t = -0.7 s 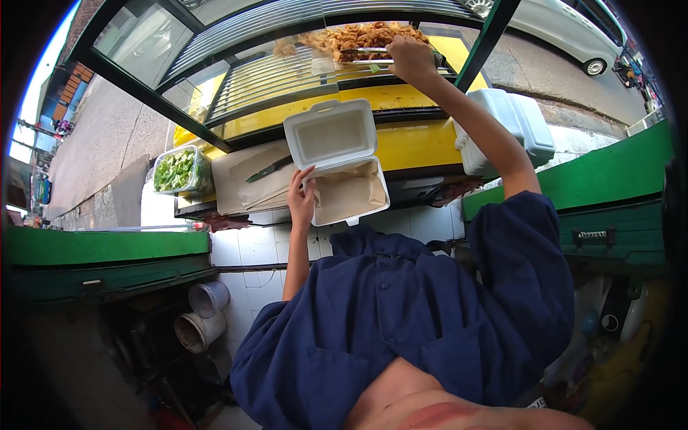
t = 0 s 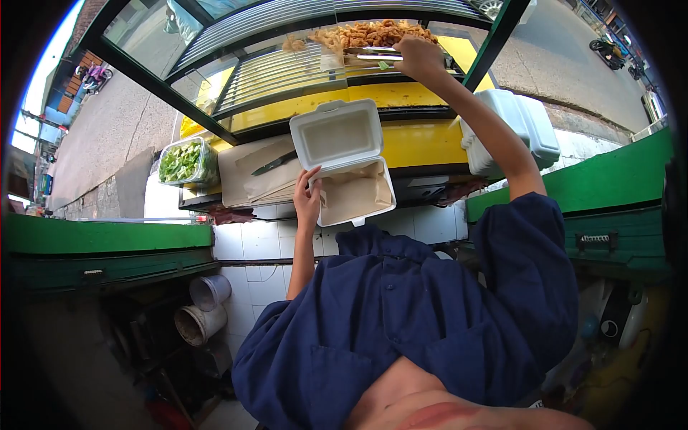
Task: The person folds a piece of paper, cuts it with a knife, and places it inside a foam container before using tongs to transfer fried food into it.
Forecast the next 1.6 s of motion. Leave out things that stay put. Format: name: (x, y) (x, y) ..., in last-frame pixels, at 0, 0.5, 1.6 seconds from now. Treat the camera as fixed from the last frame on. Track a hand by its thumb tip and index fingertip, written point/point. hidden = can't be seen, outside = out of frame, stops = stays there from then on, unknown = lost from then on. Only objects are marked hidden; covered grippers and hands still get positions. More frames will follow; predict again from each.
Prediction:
metal tongs: (382, 56) (385, 42) (356, 47)
right hand: (399, 63)/(400, 51) (398, 42)/(394, 35) (377, 43)/(367, 38)

